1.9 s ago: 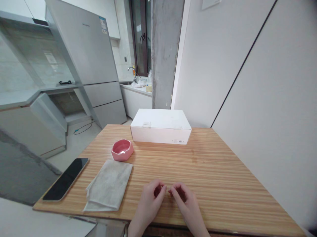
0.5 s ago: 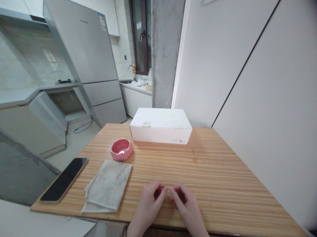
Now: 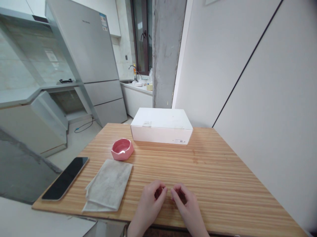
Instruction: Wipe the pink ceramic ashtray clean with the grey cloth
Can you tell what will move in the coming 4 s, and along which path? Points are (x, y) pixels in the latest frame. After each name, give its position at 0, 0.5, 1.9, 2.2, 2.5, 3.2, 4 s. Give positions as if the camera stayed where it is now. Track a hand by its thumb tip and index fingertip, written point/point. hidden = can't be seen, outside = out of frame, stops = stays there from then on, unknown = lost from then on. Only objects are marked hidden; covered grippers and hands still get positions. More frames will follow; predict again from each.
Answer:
pink ceramic ashtray: (122, 149) (122, 149) (122, 149) (122, 149) (122, 149) (122, 149) (146, 148)
left hand: (166, 188)/(167, 194) (166, 188)/(168, 195) (166, 188)/(167, 195) (167, 188)/(169, 194) (166, 188)/(168, 194) (133, 158)/(128, 148) (152, 152)/(141, 138)

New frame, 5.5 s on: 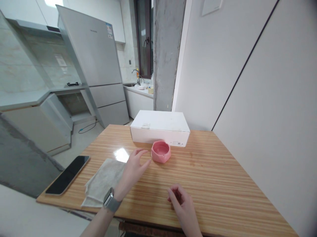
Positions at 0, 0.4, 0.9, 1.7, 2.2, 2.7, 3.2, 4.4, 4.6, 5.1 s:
grey cloth: (105, 181) (108, 177) (118, 173) (172, 187) (196, 153) (173, 147) (171, 147) (168, 155) (169, 155) (169, 158)
left hand: (149, 159)/(149, 151) (119, 183)/(118, 177) (121, 179)/(125, 168) (190, 228)/(192, 211) (164, 161)/(154, 140) (166, 159)/(160, 142) (166, 160)/(156, 139) (165, 163)/(160, 141) (168, 166)/(156, 140) (168, 163)/(162, 145)
right hand: (169, 189)/(169, 197) (169, 190)/(169, 198) (169, 187)/(168, 192) (184, 185)/(177, 179) (201, 148)/(199, 146) (176, 144)/(172, 144) (172, 149)/(171, 144) (165, 158)/(160, 157) (166, 157)/(161, 155) (169, 154)/(167, 160)

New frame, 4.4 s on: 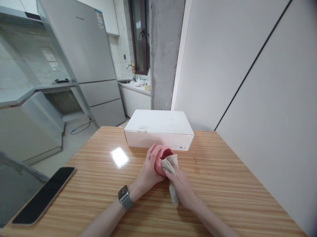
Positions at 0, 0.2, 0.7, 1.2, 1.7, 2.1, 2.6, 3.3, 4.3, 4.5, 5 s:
grey cloth: (171, 174) (173, 174) (174, 181) (173, 184) (169, 185) (168, 185) (167, 185) (170, 184) (176, 178) (173, 179) (174, 181)
left hand: (165, 173)/(159, 147) (170, 178)/(155, 146) (170, 176)/(162, 152) (163, 165)/(161, 156) (159, 157)/(161, 159) (163, 163)/(168, 158) (159, 158)/(165, 162) (155, 155)/(161, 158) (162, 163)/(166, 157) (160, 160)/(167, 159) (157, 158)/(166, 161)
right hand: (166, 169)/(159, 167) (168, 168)/(162, 165) (172, 166)/(169, 172) (170, 171)/(168, 177) (167, 172)/(166, 176) unknown

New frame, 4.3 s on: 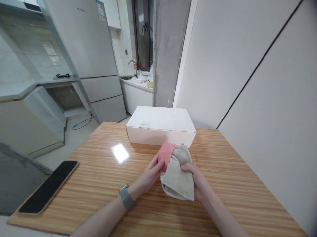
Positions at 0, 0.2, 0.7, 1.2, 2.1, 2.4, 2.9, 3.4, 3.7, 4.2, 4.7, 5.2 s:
pink ceramic ashtray: (167, 156) (166, 156) (165, 159) (162, 159) (165, 162) (165, 162) (162, 168) (167, 163) (168, 159) (164, 163) (162, 166) (168, 160)
grey cloth: (178, 174) (174, 175) (176, 177) (183, 171) (177, 179) (179, 179) (180, 184) (183, 175) (182, 174) (178, 181) (176, 186) (183, 176)
left hand: (164, 159)/(168, 154) (162, 156)/(169, 155) (160, 154)/(168, 157) (155, 151)/(162, 154) (163, 156)/(170, 157) (166, 162)/(170, 157) (162, 156)/(167, 163) (160, 157)/(168, 166) (165, 160)/(172, 160) (161, 156)/(163, 167) (157, 152)/(163, 158) (164, 159)/(173, 154)
right hand: (180, 167)/(177, 160) (177, 171)/(177, 162) (180, 173)/(176, 165) (188, 167)/(184, 163) (169, 176)/(169, 164) (171, 175)/(170, 163) (172, 184)/(169, 170) (176, 170)/(175, 163) (176, 167)/(176, 160) (171, 176)/(169, 166) (168, 183)/(166, 174) (177, 169)/(176, 163)

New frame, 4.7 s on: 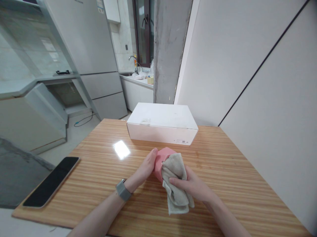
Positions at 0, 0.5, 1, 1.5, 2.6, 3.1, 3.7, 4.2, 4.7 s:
pink ceramic ashtray: (163, 163) (169, 157) (163, 160) (162, 162) (163, 164) (163, 160) (166, 159) (163, 158) (166, 162)
grey cloth: (177, 183) (185, 173) (176, 180) (176, 181) (177, 182) (175, 179) (179, 175) (193, 159) (186, 151)
left hand: (158, 148)/(164, 155) (165, 156)/(174, 151) (160, 151)/(168, 156) (158, 150)/(167, 157) (162, 152)/(167, 162) (160, 153)/(169, 154) (162, 153)/(168, 157) (155, 146)/(164, 146) (156, 148)/(167, 150)
right hand: (169, 179)/(167, 171) (178, 166)/(177, 160) (170, 173)/(168, 164) (169, 176)/(167, 169) (169, 179)/(167, 170) (171, 171)/(171, 162) (172, 172)/(170, 162) (198, 147)/(193, 147) (188, 149)/(181, 151)

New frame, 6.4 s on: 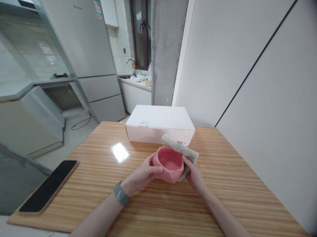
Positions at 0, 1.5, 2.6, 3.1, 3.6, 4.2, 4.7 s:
pink ceramic ashtray: (168, 165) (166, 158) (158, 153) (165, 156) (167, 164) (159, 154) (167, 159)
grey cloth: (184, 153) (184, 152) (175, 155) (181, 153) (181, 155) (174, 155) (182, 152)
left hand: (164, 170)/(167, 152) (160, 158)/(159, 143) (162, 161)/(151, 143) (157, 155)/(155, 146) (166, 173)/(165, 150) (166, 164)/(151, 144) (165, 167)/(159, 145)
right hand: (182, 154)/(177, 151) (185, 153)/(179, 146) (177, 159)/(173, 151) (181, 155)/(177, 148) (183, 156)/(177, 151) (175, 159)/(172, 151) (183, 155)/(178, 148)

